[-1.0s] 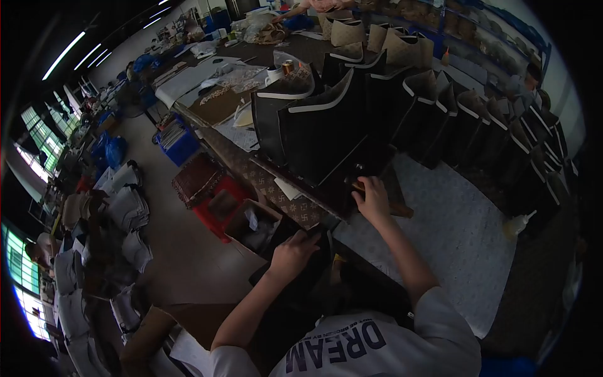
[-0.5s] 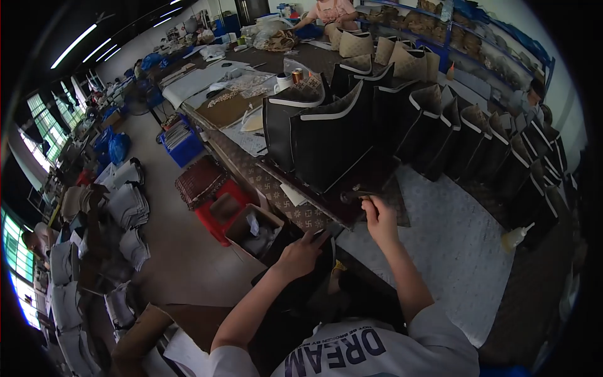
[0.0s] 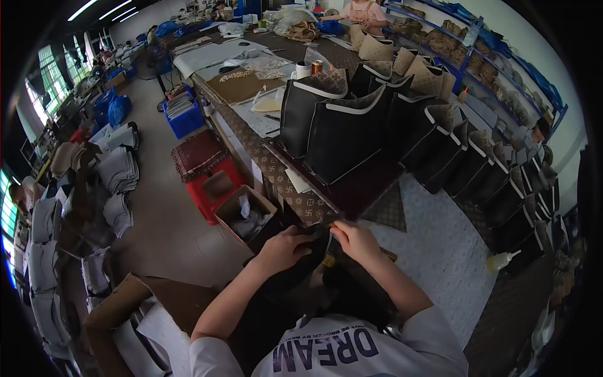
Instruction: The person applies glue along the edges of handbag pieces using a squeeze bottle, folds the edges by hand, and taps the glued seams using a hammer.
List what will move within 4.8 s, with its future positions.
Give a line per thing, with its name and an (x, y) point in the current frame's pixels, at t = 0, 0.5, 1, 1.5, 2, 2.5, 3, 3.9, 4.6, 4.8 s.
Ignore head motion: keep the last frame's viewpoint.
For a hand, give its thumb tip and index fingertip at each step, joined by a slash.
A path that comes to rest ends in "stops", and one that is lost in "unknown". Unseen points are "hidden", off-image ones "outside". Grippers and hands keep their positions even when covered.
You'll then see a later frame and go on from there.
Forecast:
wooden-handled hammer: (347, 232) (342, 230) (334, 220) (315, 238) (303, 250) (289, 240) (297, 259) (328, 247) (387, 204) (386, 203)
black handbag with white trim: (301, 254) (294, 262) (291, 258) (287, 260) (274, 266) (271, 267) (274, 266) (286, 266) (331, 265) (446, 208)
left hand: (308, 250)/(311, 239) (296, 256)/(299, 247) (286, 264)/(285, 255) (278, 271)/(274, 266) (262, 286)/(260, 276) (273, 301)/(235, 258) (271, 301)/(235, 258) (281, 301)/(246, 258) (304, 298)/(127, 273) (448, 250)/(536, 142)
right hand: (336, 225)/(336, 216) (327, 233)/(328, 227) (321, 225)/(324, 223) (299, 244)/(301, 237) (288, 263)/(282, 252) (269, 254)/(260, 242) (282, 272)/(275, 261) (314, 251)/(313, 243) (383, 224)/(381, 218) (385, 228)/(383, 226)

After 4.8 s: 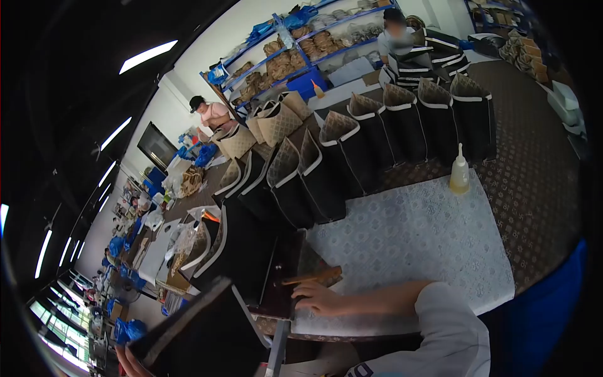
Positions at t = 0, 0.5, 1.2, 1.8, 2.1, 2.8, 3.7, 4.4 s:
black handbag with white trim: (200, 337) (269, 45) hidden hidden hidden hidden hidden hidden
black handbag with white trim: (239, 250) (239, 250) (227, 261) outside outside outside outside outside
left hand: (180, 371)/(104, 363) (176, 134)/(153, 108) (199, 290)/(199, 293) outside outside outside outside outside
right hand: (306, 304)/(299, 307) (308, 300)/(301, 305) (312, 296)/(305, 302) outside outside outside outside outside

